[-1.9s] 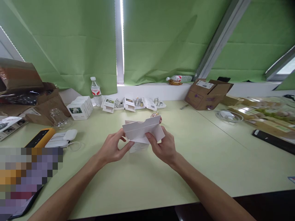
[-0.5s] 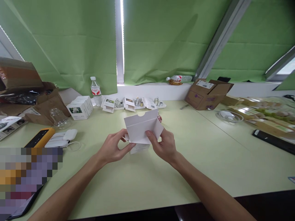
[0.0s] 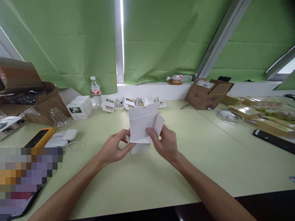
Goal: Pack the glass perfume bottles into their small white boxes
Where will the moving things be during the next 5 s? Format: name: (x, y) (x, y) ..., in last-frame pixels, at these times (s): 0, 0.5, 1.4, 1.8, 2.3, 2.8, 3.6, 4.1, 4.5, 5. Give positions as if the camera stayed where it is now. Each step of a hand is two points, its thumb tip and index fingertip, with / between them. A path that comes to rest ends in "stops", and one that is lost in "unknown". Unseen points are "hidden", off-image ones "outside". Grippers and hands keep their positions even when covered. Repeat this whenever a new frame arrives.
left hand: (133, 144)/(134, 137) (134, 142)/(134, 135) (134, 139)/(135, 133) (134, 140)/(135, 134) (133, 140)/(134, 133) (132, 138)/(133, 131) stops
right hand: (149, 129)/(155, 135) (148, 130)/(150, 133) (146, 132)/(148, 134) (144, 132)/(147, 124) (146, 130)/(147, 132) (145, 130)/(142, 126) (144, 130)/(141, 127) (145, 129)/(139, 126) (143, 130)/(140, 129) (143, 131)/(140, 130)

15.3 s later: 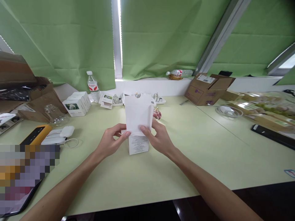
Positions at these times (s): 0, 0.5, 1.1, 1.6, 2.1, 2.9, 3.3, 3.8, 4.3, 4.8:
left hand: (129, 133)/(132, 128) (129, 132)/(131, 128) (130, 133)/(129, 130) (130, 133)/(127, 125) (130, 134)/(129, 131) (131, 135)/(130, 130) (130, 135)/(130, 129) (127, 134)/(128, 126) (128, 134)/(130, 126) (130, 135)/(131, 127)
right hand: (142, 127)/(140, 127) (146, 122)/(143, 128) (145, 122)/(143, 128) (145, 124)/(143, 128) (144, 126)/(142, 125) (144, 126)/(142, 127) (142, 129)/(142, 128) (144, 128)/(144, 125) (143, 128)/(146, 128) (144, 127)/(146, 127)

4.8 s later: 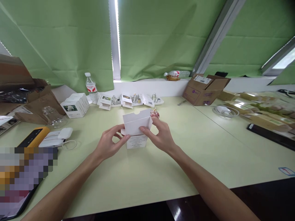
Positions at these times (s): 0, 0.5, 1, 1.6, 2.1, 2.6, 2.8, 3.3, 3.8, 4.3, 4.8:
right hand: (142, 128)/(144, 128) (142, 128)/(143, 127) (142, 127)/(143, 126) (141, 127)/(142, 126) (140, 127)/(140, 123) (141, 127)/(140, 120) (141, 126)/(139, 119) (140, 126)/(139, 120) (141, 126)/(139, 121) (142, 125)/(140, 122) (143, 125)/(142, 123)

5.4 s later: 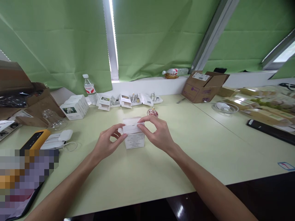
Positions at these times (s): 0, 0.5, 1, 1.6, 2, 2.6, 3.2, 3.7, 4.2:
small white perfume box: (134, 133) (134, 133) (134, 133) (134, 133) (134, 134) (132, 132) (130, 130) (124, 132) (113, 133)
left hand: (126, 135)/(126, 127) (126, 135)/(126, 127) (125, 136)/(126, 129) (127, 138)/(127, 130) (127, 138)/(127, 131) (125, 136)/(126, 129) (124, 135)/(125, 129) (117, 126)/(112, 116) (109, 123)/(103, 121)
right hand: (141, 125)/(140, 124) (141, 125)/(139, 125) (139, 128)/(136, 127) (138, 129)/(136, 128) (138, 130)/(136, 128) (135, 135)/(134, 135) (136, 133)/(132, 131) (145, 121)/(142, 114) (153, 115)/(157, 107)

